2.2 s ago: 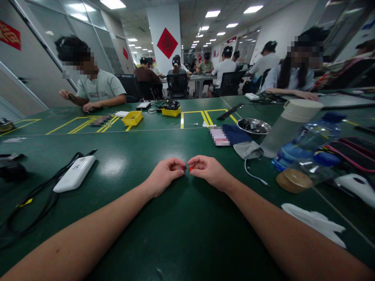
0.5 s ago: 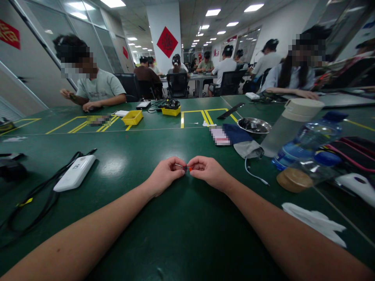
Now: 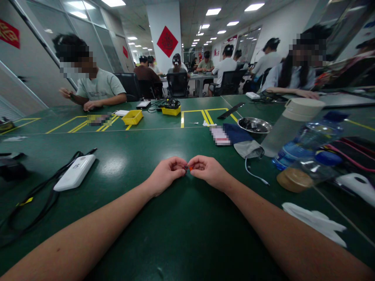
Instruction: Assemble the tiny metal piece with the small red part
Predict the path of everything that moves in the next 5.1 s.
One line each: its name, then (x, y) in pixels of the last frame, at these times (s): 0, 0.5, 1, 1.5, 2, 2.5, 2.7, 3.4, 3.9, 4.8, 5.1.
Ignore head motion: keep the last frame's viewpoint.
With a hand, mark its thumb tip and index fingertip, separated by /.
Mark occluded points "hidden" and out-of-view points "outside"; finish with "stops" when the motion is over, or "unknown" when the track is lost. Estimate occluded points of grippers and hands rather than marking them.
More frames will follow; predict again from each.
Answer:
tiny metal piece: (185, 167) (184, 169) (183, 169) (183, 168) (186, 169) (186, 169) (186, 169) (185, 170) (185, 172) (176, 165) (174, 163)
small red part: (191, 167) (190, 169) (190, 170) (191, 167) (190, 166) (190, 165) (190, 166) (188, 171) hidden hidden (173, 159)
left hand: (187, 173)/(188, 166) (186, 174)/(186, 169) (185, 174)/(185, 169) (186, 173)/(185, 168) (188, 171)/(189, 168) (189, 171)/(187, 168) (189, 171)/(187, 168) (185, 169)/(190, 165) (186, 170)/(190, 167) (187, 166)/(191, 164) (175, 158)/(178, 160)

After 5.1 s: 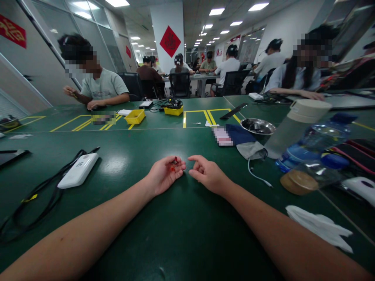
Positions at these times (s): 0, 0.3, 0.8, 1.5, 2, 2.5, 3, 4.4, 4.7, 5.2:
tiny metal piece: (176, 163) (175, 164) hidden hidden (189, 165) (188, 167) (187, 169) (189, 165) stops
small red part: (176, 159) (163, 158) (147, 157) (127, 156) (197, 176) hidden hidden (193, 166) (195, 163) (195, 163)
left hand: (177, 159)/(180, 160) (182, 167)/(183, 166) (157, 160)/(160, 159) (120, 138)/(133, 139) (187, 171)/(195, 159) (187, 170)/(194, 166) (185, 170)/(191, 168) (189, 164)/(189, 161) stops
right hand: (191, 172)/(188, 161) (191, 173)/(187, 164) (191, 175)/(187, 168) (192, 175)/(188, 174) (201, 168)/(195, 163) (196, 176)/(198, 175) (196, 169)/(194, 169) (196, 165)/(195, 162) stops

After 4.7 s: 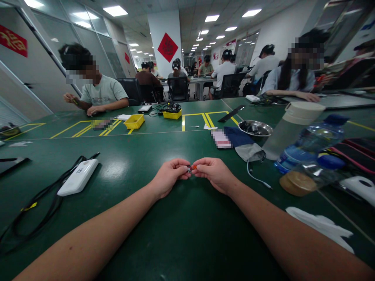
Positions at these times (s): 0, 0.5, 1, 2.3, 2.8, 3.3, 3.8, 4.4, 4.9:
left hand: (190, 168)/(190, 166) (189, 167)/(188, 164) (189, 169)/(189, 163) (183, 160)/(188, 162) (189, 169)/(189, 165) (184, 162)/(188, 163) (187, 167)/(188, 164) (185, 167)/(188, 165) (189, 171)/(190, 165)
right hand: (195, 168)/(194, 166) (196, 167)/(195, 166) (196, 167)/(194, 166) (199, 159)/(197, 165) (194, 169)/(196, 166) (198, 162)/(197, 166) (195, 168)/(195, 166) (197, 162)/(196, 167) (212, 160)/(208, 155)

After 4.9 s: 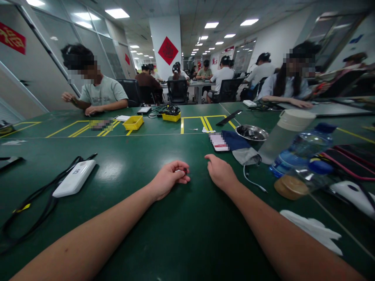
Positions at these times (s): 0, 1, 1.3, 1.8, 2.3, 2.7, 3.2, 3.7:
left hand: (187, 174)/(188, 168) (187, 176)/(189, 170) (187, 176)/(188, 170) (188, 176)/(189, 169) (188, 175)/(189, 168) (187, 175)/(189, 169) (187, 174)/(188, 167) (192, 186)/(197, 181)
right hand: (210, 163)/(206, 158) (213, 156)/(217, 151) (212, 155)/(217, 151) (211, 161)/(215, 155) (208, 162)/(207, 156) (227, 146)/(229, 136) (210, 152)/(208, 152) (199, 169)/(197, 176)

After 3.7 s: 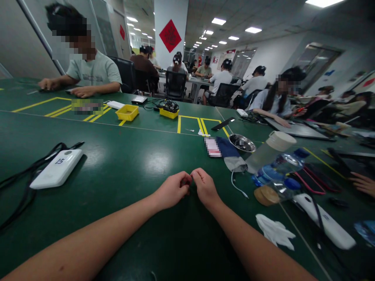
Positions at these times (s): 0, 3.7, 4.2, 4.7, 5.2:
left hand: (187, 188)/(192, 184) (186, 185)/(189, 181) (186, 183)/(189, 177) stops

